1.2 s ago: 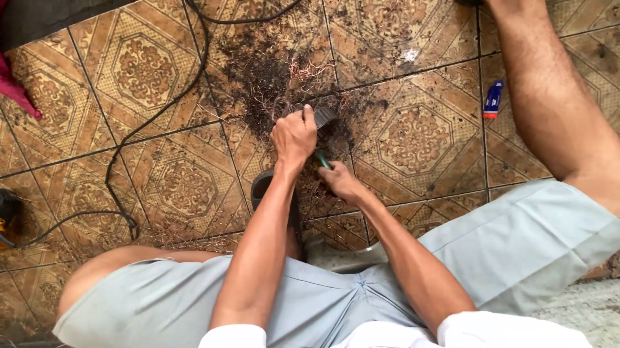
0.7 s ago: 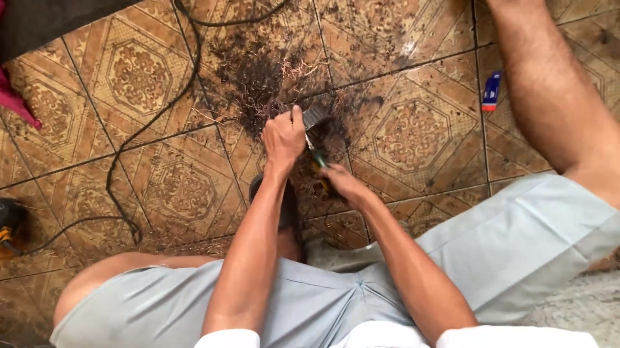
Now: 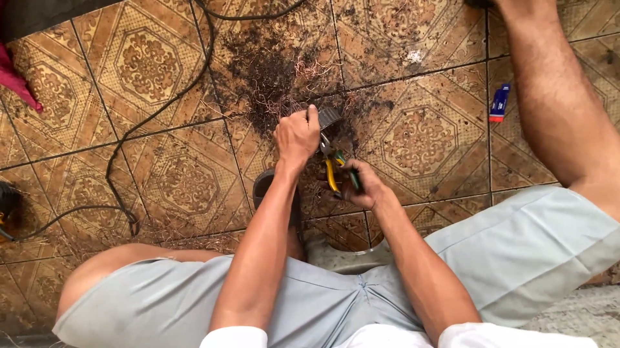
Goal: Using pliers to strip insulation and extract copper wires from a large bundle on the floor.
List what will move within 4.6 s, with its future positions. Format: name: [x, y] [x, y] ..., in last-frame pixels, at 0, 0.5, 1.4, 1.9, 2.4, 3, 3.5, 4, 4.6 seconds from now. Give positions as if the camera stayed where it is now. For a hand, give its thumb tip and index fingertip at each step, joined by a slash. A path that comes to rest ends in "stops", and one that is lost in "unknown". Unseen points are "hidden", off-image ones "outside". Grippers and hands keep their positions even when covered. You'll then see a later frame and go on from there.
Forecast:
pliers with green and yellow handles: [335, 163] [324, 159] [322, 162] [333, 164] [336, 170] [329, 171] [326, 162] [328, 167] [334, 167]
right hand: [338, 166]/[343, 170] [318, 186]/[331, 184] [317, 184]/[323, 182] [333, 187]/[338, 186] [339, 186]/[339, 195] [334, 177]/[336, 180] [328, 184]/[334, 183] [331, 181]/[332, 189] [338, 173]/[337, 175]

